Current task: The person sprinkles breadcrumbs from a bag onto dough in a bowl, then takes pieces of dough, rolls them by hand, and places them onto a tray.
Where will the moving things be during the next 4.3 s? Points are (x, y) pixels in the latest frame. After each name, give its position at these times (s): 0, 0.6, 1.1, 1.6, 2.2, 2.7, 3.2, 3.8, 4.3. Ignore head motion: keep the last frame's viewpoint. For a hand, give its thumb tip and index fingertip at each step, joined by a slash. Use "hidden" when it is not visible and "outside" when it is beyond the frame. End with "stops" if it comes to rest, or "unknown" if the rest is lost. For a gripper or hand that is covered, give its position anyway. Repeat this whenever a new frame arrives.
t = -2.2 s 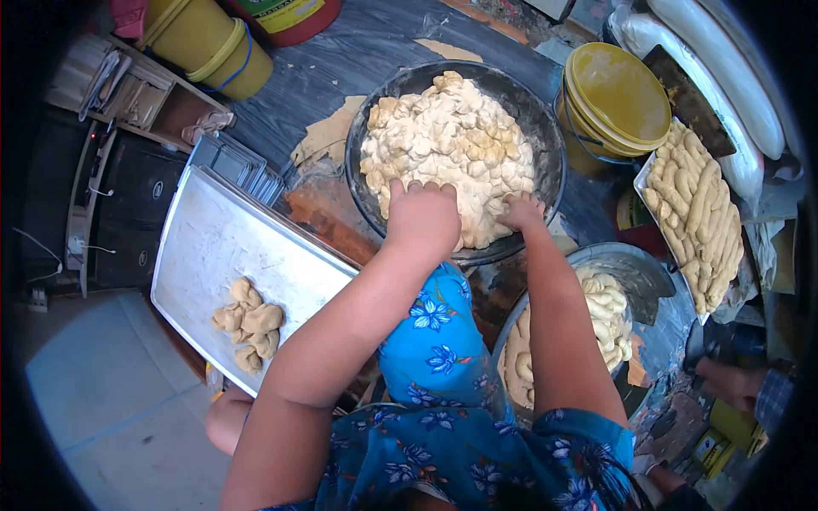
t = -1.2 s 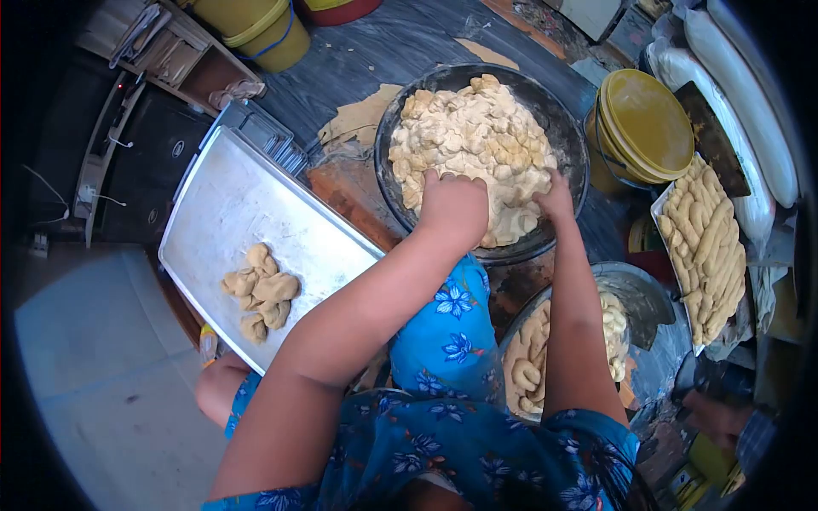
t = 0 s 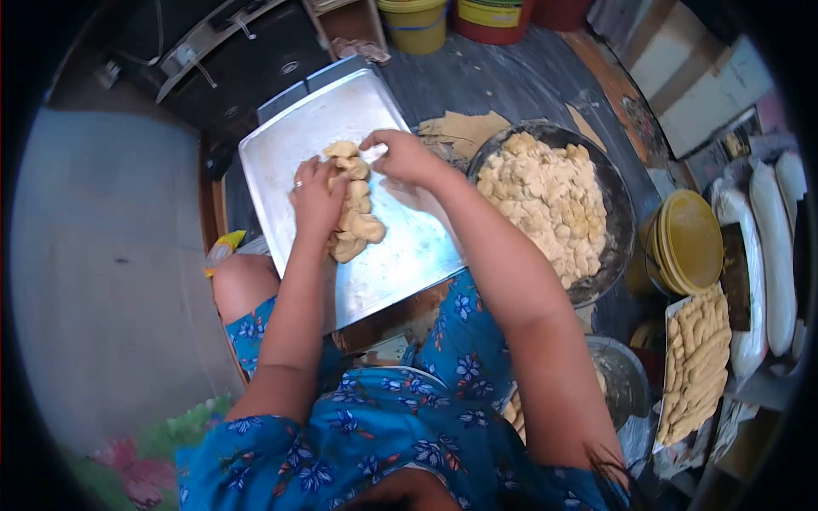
handful of dough pieces: hidden hidden hidden hidden (526, 265) (589, 246) (568, 212) (293, 173) hidden
left hand: (343, 179)/(329, 161) (505, 192)/(498, 143) (543, 218)/(539, 187) (549, 239)/(548, 209) (550, 238)/(549, 216) (546, 241)/(544, 221) (406, 210)/(403, 178) (260, 162)/(255, 156) (264, 151)/(265, 133)
right hand: (375, 165)/(364, 148) (549, 267)/(564, 267) (500, 254)/(514, 228) (508, 260)/(512, 247) (520, 275)/(536, 259) (582, 261)/(595, 242) (567, 229)/(571, 205) (311, 204)/(294, 167) (308, 126)/(309, 115)

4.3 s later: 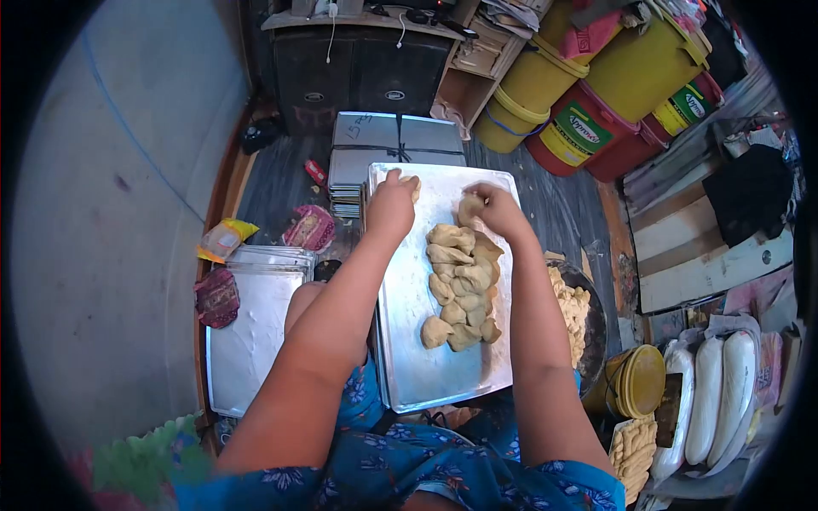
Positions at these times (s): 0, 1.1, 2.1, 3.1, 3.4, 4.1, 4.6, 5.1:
dough piece: (412, 190) (399, 175) (397, 177) (386, 175) (396, 182) stops
dough piece: (469, 208) (466, 190) stops
dough piece: hidden hidden hidden hidden hidden (511, 262) (444, 239) (444, 241)
dough piece: hidden hidden hidden (491, 254) (485, 249) (498, 227) stops
left hand: (404, 195)/(414, 178) (437, 203)/(448, 179) (433, 203)/(431, 192) (407, 186)/(412, 174) (412, 189)/(413, 172) (413, 226)/(412, 207) (411, 236)/(415, 215) (434, 250)/(439, 226)
right hand: (468, 207)/(467, 194) (472, 183)/(482, 177) (468, 201)/(471, 173) (489, 198)/(500, 181) (481, 248)/(483, 241) (504, 265)/(512, 251) (460, 251)/(465, 224) (476, 235)/(485, 218)

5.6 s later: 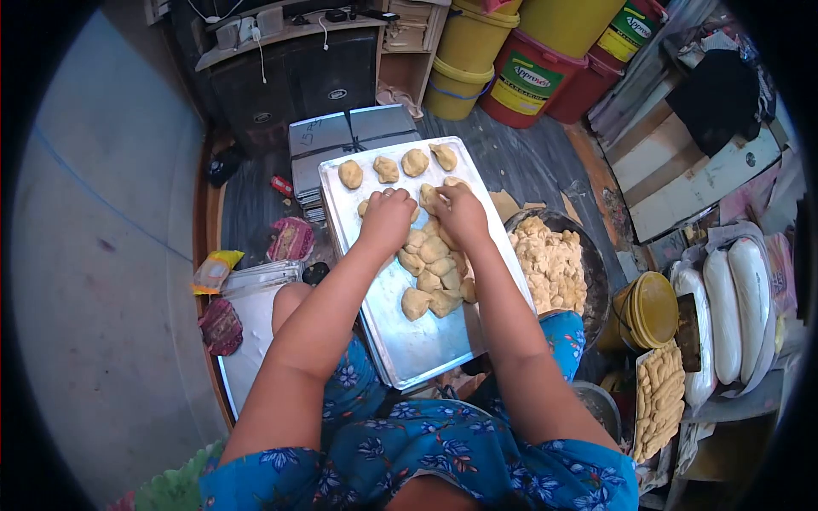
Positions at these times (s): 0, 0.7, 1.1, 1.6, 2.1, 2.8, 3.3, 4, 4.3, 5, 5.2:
dough piece: hidden (416, 283) (383, 255) (380, 252) (385, 263) stops
dough piece: hidden (466, 263) (413, 246) (419, 249) stops
dough piece: hidden hidden hidden (444, 285) (444, 285) (444, 285) (444, 285) (444, 285) (477, 286) stops
dough piece: hidden hidden hidden hidden hidden (469, 303) (469, 277) (503, 279) (494, 272) (493, 267) (501, 271)
left hand: (405, 213)/(411, 210) (417, 293)/(417, 279) (392, 263)/(379, 251) (418, 264)/(417, 246) (437, 282)/(439, 263) (423, 323)/(411, 305) (421, 318)/(419, 305) (435, 300)/(449, 290) (462, 298)/(467, 284) (471, 293)/(479, 288) (459, 315)/(474, 298)
right hand: (437, 201)/(441, 192) (470, 269)/(473, 251) (422, 252)/(427, 233) (462, 246)/(464, 228) (470, 228)/(479, 218) (458, 316)/(464, 296) (476, 281)/(478, 272) (516, 277)/(516, 261) (499, 279)/(501, 259) (491, 277)/(496, 261) (499, 297)/(506, 274)

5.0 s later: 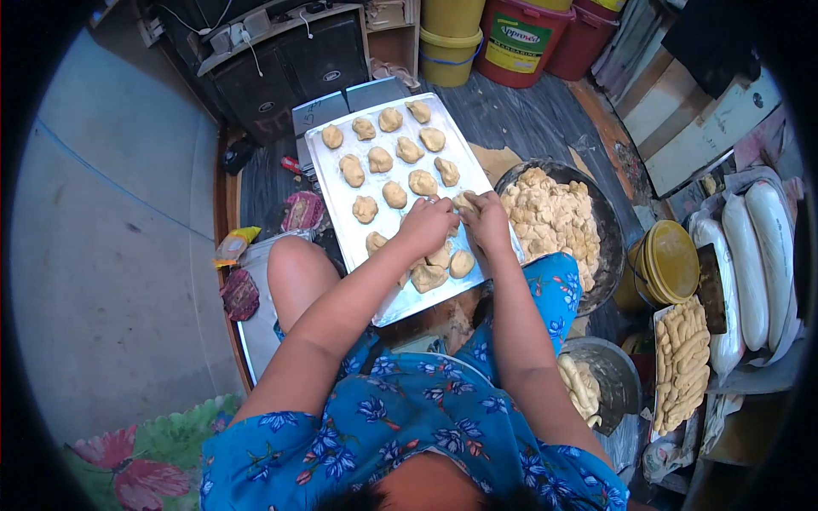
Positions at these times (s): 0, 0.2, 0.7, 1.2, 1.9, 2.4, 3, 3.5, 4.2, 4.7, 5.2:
dough piece: hidden hidden (436, 250) (436, 250) (434, 247) (449, 254) (459, 254) (459, 254) (459, 254) (459, 254) hidden
dough piece: (461, 263) (461, 263) (482, 243) (484, 241) (484, 241) (484, 241) hidden hidden (482, 243) stops
left hand: (444, 229)/(454, 225) (424, 245)/(438, 228) (398, 292)/(388, 274) (396, 298)/(397, 273) (406, 285)/(400, 267) (413, 296)/(409, 268) (428, 240)/(420, 223) (408, 265)/(414, 241) (437, 284)/(440, 258) (407, 295)/(407, 275) (401, 275)/(395, 259)
right hand: (464, 212)/(470, 197) (468, 228)/(476, 206) (484, 250)/(492, 240) (428, 290)/(437, 275) (441, 279)/(433, 255) (436, 275)/(444, 243) (453, 237)/(456, 216) (455, 237)/(458, 214) (478, 257)/(482, 236) (475, 250)/(481, 228) (438, 275)/(432, 253)

